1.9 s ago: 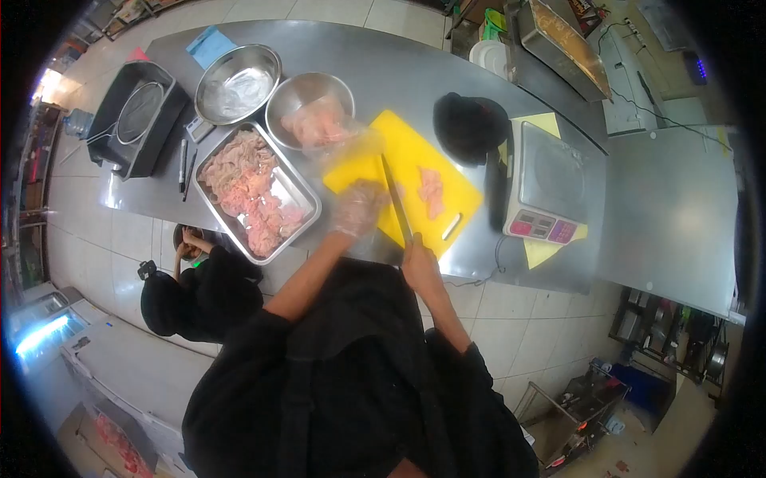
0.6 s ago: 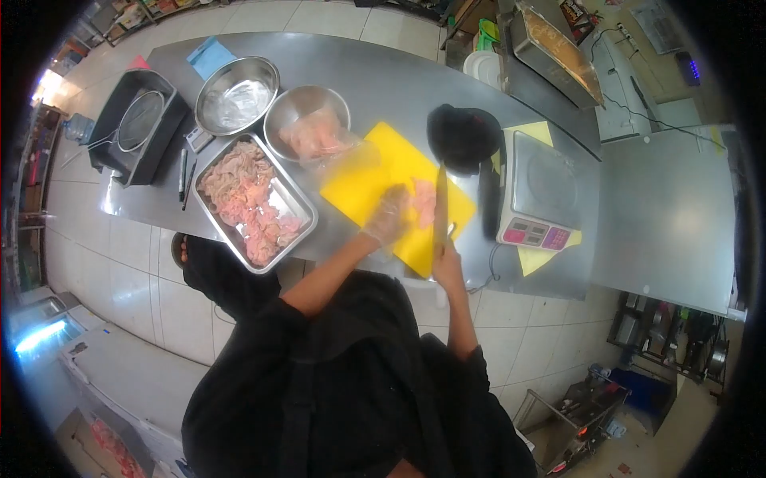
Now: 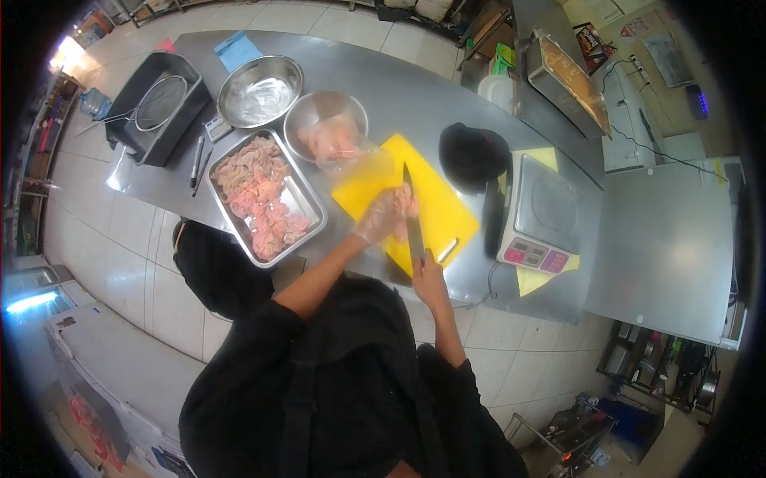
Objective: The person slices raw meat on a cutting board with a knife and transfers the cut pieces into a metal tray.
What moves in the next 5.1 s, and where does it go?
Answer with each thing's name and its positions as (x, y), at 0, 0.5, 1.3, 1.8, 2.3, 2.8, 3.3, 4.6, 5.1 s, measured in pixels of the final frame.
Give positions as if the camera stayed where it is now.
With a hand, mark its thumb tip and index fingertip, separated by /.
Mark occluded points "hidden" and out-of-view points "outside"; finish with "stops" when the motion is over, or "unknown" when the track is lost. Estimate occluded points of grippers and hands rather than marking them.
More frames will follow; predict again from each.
large kitchen knife: (414, 225) (444, 235) (444, 239) (435, 237) (434, 230) (436, 234) (434, 231) stops
bunch of raw meat slices: (406, 208) (407, 226) (400, 224) (297, 187) hidden hidden hidden hidden hidden
raw meat piece: hidden hidden hidden hidden hidden hidden hidden (359, 162) (412, 214)
left hand: (412, 213)/(402, 209) (412, 243)/(409, 200) (410, 233)/(412, 220) (315, 168)/(318, 165) (315, 195)/(307, 186) (392, 217)/(388, 208) (307, 207)/(307, 195) (367, 166)/(376, 161) (411, 213)/(408, 210)
right hand: (417, 257)/(421, 256) (439, 272)/(443, 275) (431, 269)/(433, 266) (424, 268)/(425, 266) (423, 262)/(423, 263) (424, 267)/(425, 265) (421, 266)/(422, 262) (419, 262)/(420, 263) (423, 265)/(427, 264)

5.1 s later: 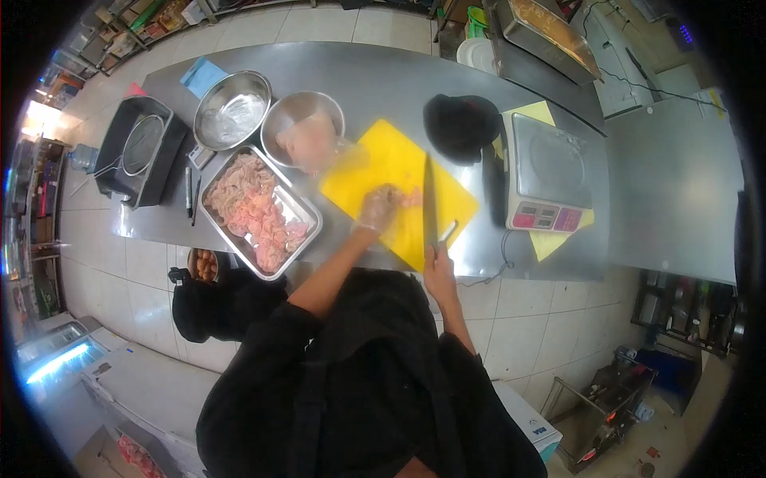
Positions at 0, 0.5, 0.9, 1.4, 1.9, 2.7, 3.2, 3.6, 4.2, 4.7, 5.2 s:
large kitchen knife: (430, 207) (421, 211) (421, 211) (420, 211) (420, 210) (418, 210) (409, 215) (403, 200) (409, 200) (418, 207) (411, 211)
raw meat piece: (407, 198) (391, 196) (398, 204) (399, 197) (395, 200) (394, 199) (395, 204) (393, 205) (383, 193) (396, 194) (389, 194)
left hand: (405, 197)/(402, 195) (383, 197)/(383, 193) (405, 204)/(392, 205) (405, 199)/(398, 195) (386, 183)/(398, 193) (390, 197)/(381, 183) (399, 202)/(397, 194) (396, 206)/(399, 200) (387, 187)/(388, 183) (410, 193)/(404, 193) (399, 190)/(381, 184)
right hand: (428, 248)/(432, 247) (427, 250)/(432, 249) (426, 249)/(430, 250) (428, 250)/(433, 249) (427, 250)/(432, 250) (423, 252)/(427, 254) (422, 252)/(428, 254) (412, 238)/(419, 237) (421, 238)/(427, 239) (420, 248)/(425, 250) (420, 251)/(425, 253)

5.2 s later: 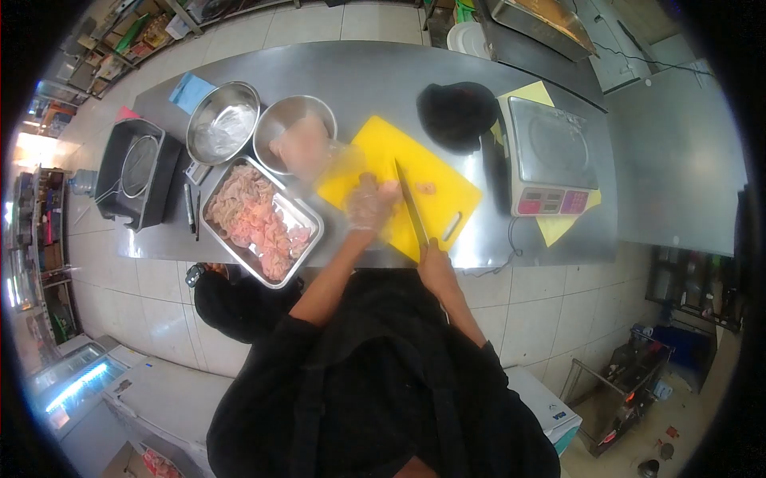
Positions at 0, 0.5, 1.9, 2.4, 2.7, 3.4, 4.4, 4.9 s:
large kitchen knife: (412, 207) (412, 204) (415, 212) (418, 210) (408, 211) (404, 205) (385, 174) (447, 183)
left hand: (398, 187)/(378, 183) (372, 190)/(366, 185) (405, 199)/(396, 190) (359, 198)/(354, 182) (397, 211)/(391, 194) (395, 203)/(389, 196) (383, 213)/(389, 209) (392, 209)/(387, 187)
right hand: (424, 247)/(430, 249) (424, 246)/(431, 247) (426, 253)/(430, 254) (429, 252)/(433, 253) (424, 251)/(430, 253) (419, 246)/(424, 248) (399, 212)/(405, 210) (449, 219)/(454, 218)

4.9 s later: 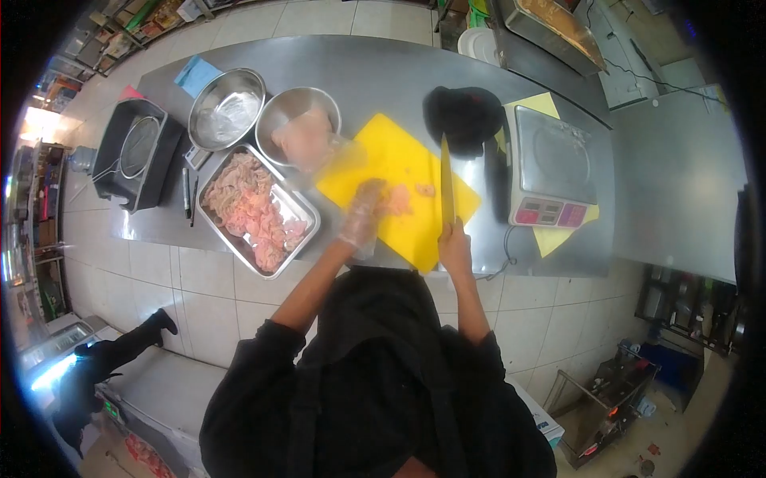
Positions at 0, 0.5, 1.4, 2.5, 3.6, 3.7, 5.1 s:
large kitchen knife: (448, 186) (388, 215) (377, 189) (411, 202) (422, 212) (419, 211) (456, 209)
raw meat piece: (399, 200) (382, 202) hidden hidden hidden hidden hidden
left hand: (391, 208)/(387, 186) (388, 206)/(389, 200) (298, 190)/(294, 180) (311, 145)/(308, 138) (298, 139)/(297, 133) (299, 140)/(297, 134) (404, 183)/(416, 167)
right hand: (446, 223)/(452, 222) (402, 244)/(408, 244) (387, 238)/(395, 241) (411, 248)/(414, 251) (418, 261)/(420, 261) (417, 259)/(419, 260) (443, 254)/(442, 253)

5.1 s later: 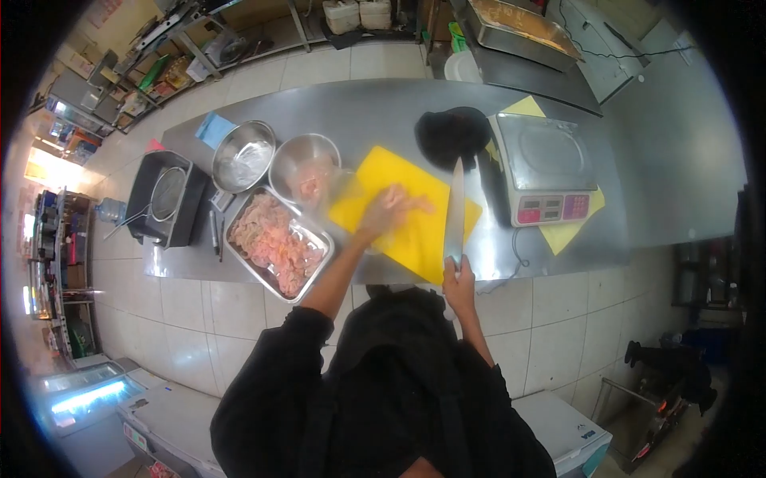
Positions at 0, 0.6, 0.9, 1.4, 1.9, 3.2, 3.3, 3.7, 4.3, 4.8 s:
large kitchen knife: (455, 217) (436, 227) (439, 231) (445, 233) (446, 234) (413, 197) (408, 188) (425, 218) (428, 227) (426, 230)
clump of raw meat pieces: (397, 200) (370, 192) (364, 196) stops
thin raw meat strip: (423, 206) (416, 203) (418, 206) (419, 206) (421, 211) (419, 210) (419, 208) (416, 222) (412, 228) (406, 226)
left hand: (403, 201)/(411, 185) (364, 187)/(374, 179) (413, 206)/(415, 193) (390, 213)/(388, 205) (424, 215)/(426, 206) (413, 217)/(412, 215) (413, 219)/(412, 217) (406, 230)/(407, 226) (414, 232)/(408, 230) (391, 230)/(386, 229)
right hand: (448, 260)/(449, 262) (445, 264)/(449, 266) (449, 267)/(453, 269) (457, 269)/(460, 271) (457, 271)/(462, 272) (425, 235)/(430, 234) (421, 227)/(427, 225) (439, 254)/(445, 255) (440, 264)/(445, 268) (437, 267)/(443, 271)

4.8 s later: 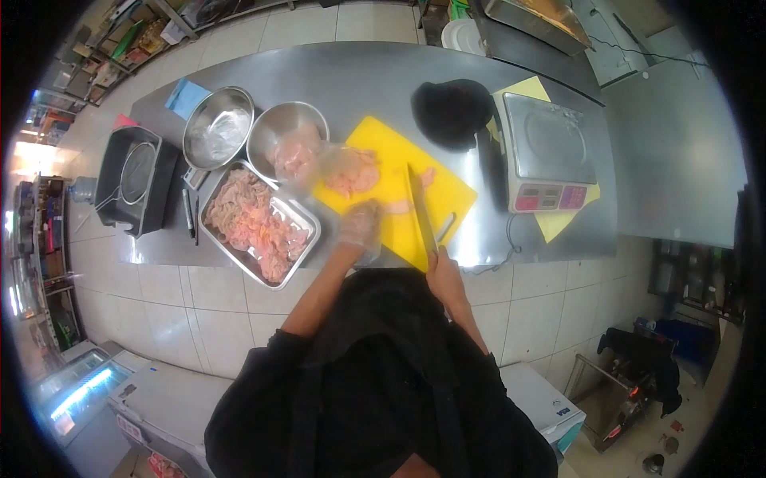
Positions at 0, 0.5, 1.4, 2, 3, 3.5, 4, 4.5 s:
large kitchen knife: (421, 214) (403, 221) (436, 182) (418, 207) (457, 191) (444, 192) (437, 190) (452, 206)
thin raw meat strip: (399, 208) (400, 208) (417, 195) (406, 195) hidden hidden hidden hidden
left hand: (383, 212)/(377, 210) (391, 212)/(388, 213) (397, 218)/(396, 204) (412, 205)/(404, 195) (412, 202)/(415, 190) (382, 198)/(383, 189) (331, 214)/(330, 204) (410, 178)/(417, 179)
right hand: (431, 254)/(436, 257) (419, 261)/(424, 263) (436, 217)/(439, 221) (430, 246)/(434, 245) (446, 237)/(445, 234) (436, 233)/(433, 232) (432, 231)/(428, 230) (441, 245)/(439, 242)

